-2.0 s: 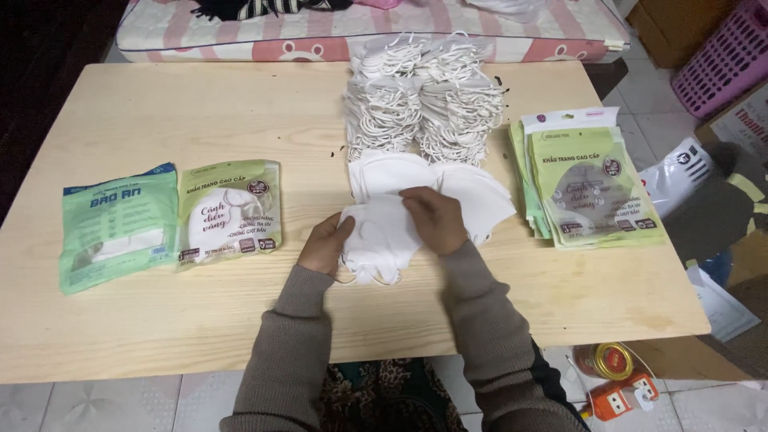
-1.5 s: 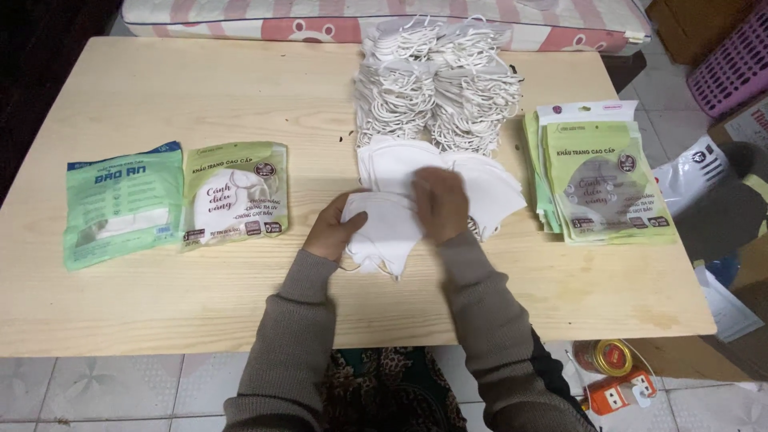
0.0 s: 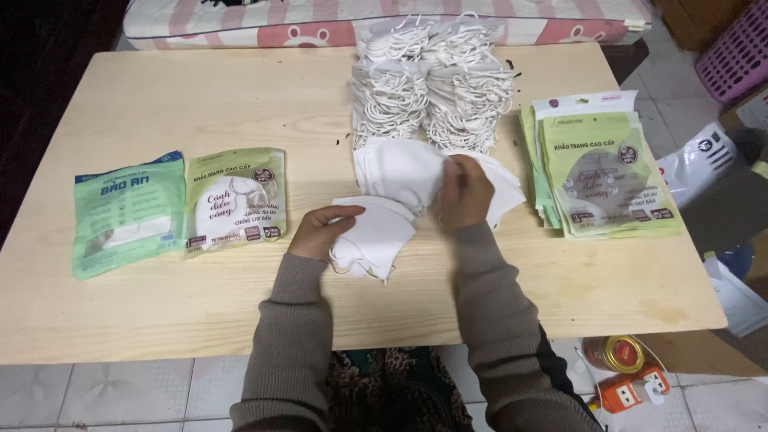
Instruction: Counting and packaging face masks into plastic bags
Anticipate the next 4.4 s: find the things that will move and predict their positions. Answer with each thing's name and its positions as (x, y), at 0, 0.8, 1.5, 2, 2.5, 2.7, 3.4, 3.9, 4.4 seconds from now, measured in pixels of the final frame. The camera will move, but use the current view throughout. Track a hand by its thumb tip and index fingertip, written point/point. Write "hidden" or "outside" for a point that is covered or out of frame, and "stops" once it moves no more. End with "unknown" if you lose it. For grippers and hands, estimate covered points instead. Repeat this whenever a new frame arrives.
white face mask: hidden hidden hidden hidden hidden (426, 160) (381, 211) hidden hidden
left hand: (355, 218)/(357, 206) (356, 208)/(359, 209) (345, 197)/(358, 200) (348, 202)/(358, 203) (356, 207)/(364, 211) (358, 207)/(365, 210) (339, 194)/(356, 199) (352, 203)/(359, 199) (349, 202)/(356, 197)
right hand: (449, 160)/(450, 160) (424, 179)/(439, 152) (430, 177)/(434, 173) (421, 176)/(426, 168) (428, 168)/(432, 165) (461, 157)/(471, 150) (413, 191)/(414, 184) (439, 174)/(444, 168) (400, 197)/(403, 189)

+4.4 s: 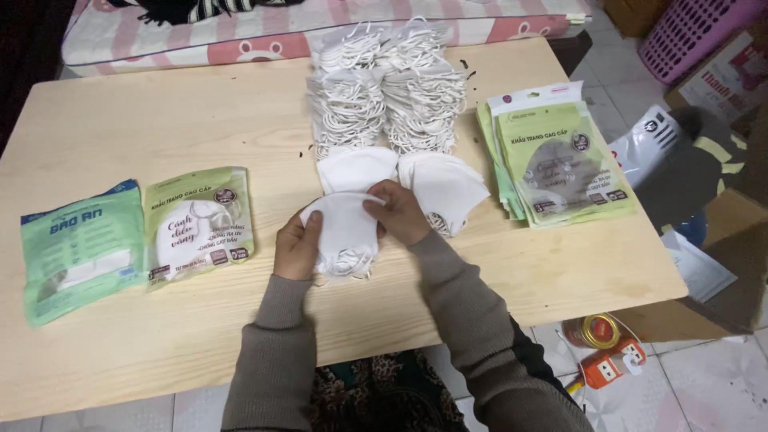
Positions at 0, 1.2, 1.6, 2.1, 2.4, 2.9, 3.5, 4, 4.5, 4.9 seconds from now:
stack of white face masks: (344, 235) (278, 219) (330, 235) (343, 242) (342, 235) (338, 234) (338, 235) (332, 241) (341, 237) (341, 235)
white face mask: hidden hidden hidden (380, 180) (345, 225) hidden hidden hidden hidden hidden
white face mask: hidden hidden hidden hidden hidden hidden (375, 181) (374, 203) (344, 223) hidden
left hand: (314, 214)/(321, 208) (250, 209)/(265, 195) (300, 216)/(307, 207) (316, 220)/(326, 210) (302, 213)/(313, 202) (318, 221)/(313, 198) (313, 221)/(316, 208) (312, 218)/(317, 206) stops
right hand: (366, 203)/(369, 195) (370, 203)/(374, 182) (388, 189)/(392, 166) (402, 174)/(409, 167) (361, 210)/(366, 201) (379, 185)/(388, 169) (403, 166)/(409, 167) (393, 180)/(395, 172) (367, 196)/(369, 189) (373, 192)/(375, 187)

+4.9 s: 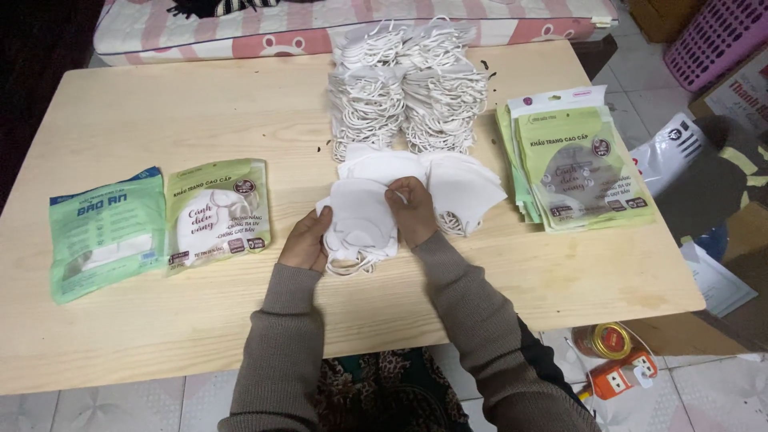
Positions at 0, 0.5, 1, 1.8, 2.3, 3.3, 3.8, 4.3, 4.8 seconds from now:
stack of white face masks: (358, 230) (349, 233) (359, 232) (359, 234) (353, 234) (358, 232) (356, 233) (356, 234) (342, 232)
white face mask: hidden hidden hidden hidden hidden hidden (392, 172) (359, 223) hidden
left hand: (329, 207)/(340, 201) (326, 207)/(337, 202) (339, 217)/(338, 203) (339, 218)/(340, 204) (332, 210)/(336, 200) (338, 217)/(339, 201) (338, 216)/(339, 202) (332, 206)/(335, 194) (326, 208)/(326, 189)
right hand: (391, 189)/(393, 185) (406, 179)/(408, 175) (400, 177)/(407, 164) (402, 182)/(410, 162) (405, 182)/(408, 174) (401, 188)/(412, 157) (434, 156)/(437, 156) (380, 204)/(383, 199) (363, 243)/(354, 207)

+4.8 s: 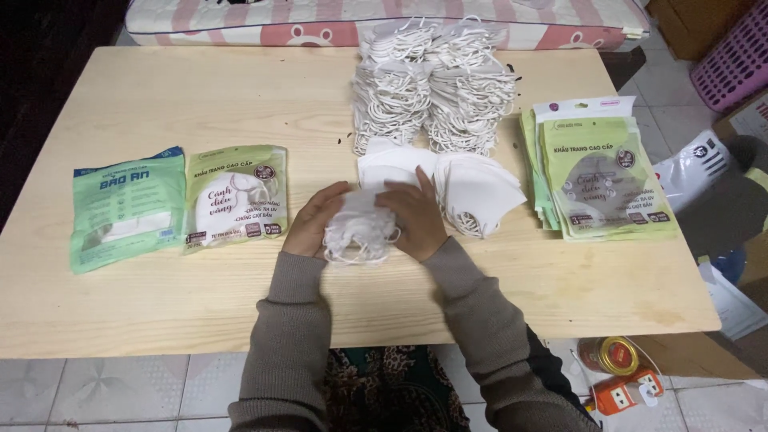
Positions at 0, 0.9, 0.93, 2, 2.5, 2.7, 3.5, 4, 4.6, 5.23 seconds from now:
stack of white face masks: (360, 226) (370, 211) (370, 212) (363, 223) (370, 232) (369, 214) (347, 236) stops
left hand: (345, 201)/(346, 182) (320, 194)/(335, 174) (320, 195)/(336, 174) (348, 207)/(356, 199) (363, 224)/(363, 202) (342, 202)/(347, 189) (312, 187)/(347, 198) (320, 178)/(361, 193) (318, 184)/(343, 202) (318, 186)/(342, 205)
right hand: (382, 238)/(374, 202) (368, 233)/(373, 203) (366, 232)/(372, 202) (370, 231)/(365, 200) (385, 229)/(380, 191) (384, 210)/(389, 187) (364, 238)/(361, 215) (365, 233)/(363, 209) (360, 230)/(355, 210) (360, 237)/(353, 211)

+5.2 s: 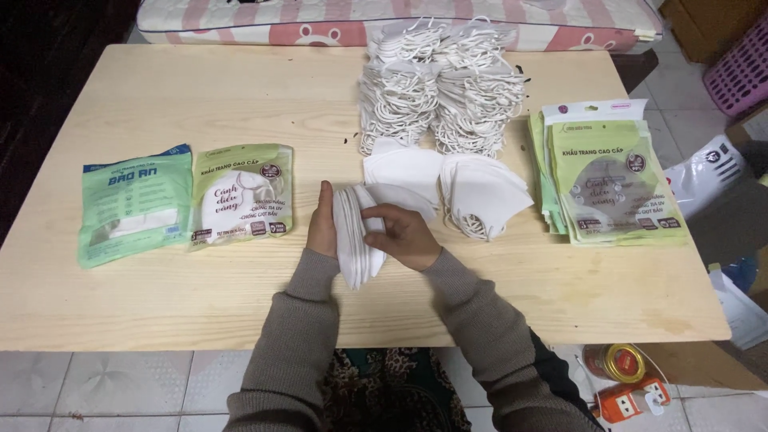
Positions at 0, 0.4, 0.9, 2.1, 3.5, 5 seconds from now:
stack of white face masks: (358, 234) (358, 236) (357, 234) (359, 234) (363, 236) (303, 228)
left hand: (324, 186)/(348, 204) (324, 189)/(347, 206) (328, 183)/(357, 199) (323, 183)/(345, 191) (332, 190)/(349, 199) (323, 185)/(331, 198)
right hand: (365, 237)/(358, 210) (371, 229)/(361, 209) (369, 230)/(364, 192) (372, 232)/(365, 204) (375, 217)/(363, 196) (399, 218)/(396, 190)

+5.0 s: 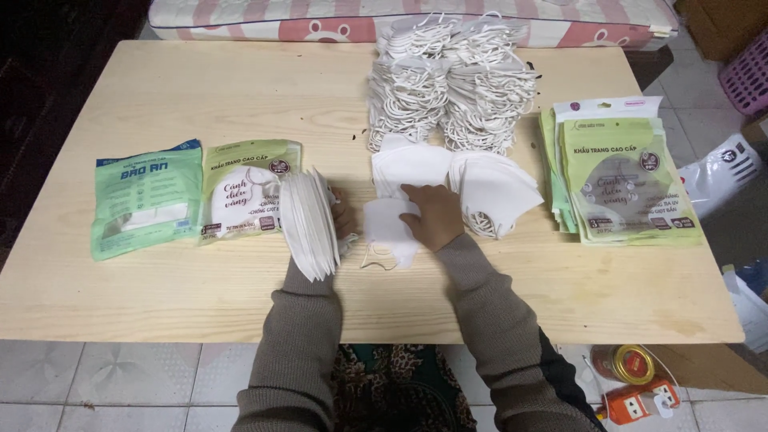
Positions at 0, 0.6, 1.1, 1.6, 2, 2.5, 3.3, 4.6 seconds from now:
stack of white face masks: (310, 223) (349, 224) (373, 231) (374, 226) (379, 200) (382, 208) (388, 203) (383, 206)
white face mask: (390, 228) (400, 211) hidden hidden hidden hidden hidden hidden
left hand: (329, 181)/(337, 194) (342, 176)/(377, 175) (346, 185)/(371, 189) (361, 193)/(342, 178) (379, 217)/(370, 192) (378, 238)/(365, 189) (380, 229)/(364, 174) (599, 255)/(607, 220)
right hand: (405, 215)/(402, 187) (403, 199)/(401, 211) (387, 207)/(387, 224) (387, 221)/(389, 190) (404, 206)/(415, 178) (391, 228)/(389, 202) (392, 225)/(394, 209) (399, 232)/(396, 215)

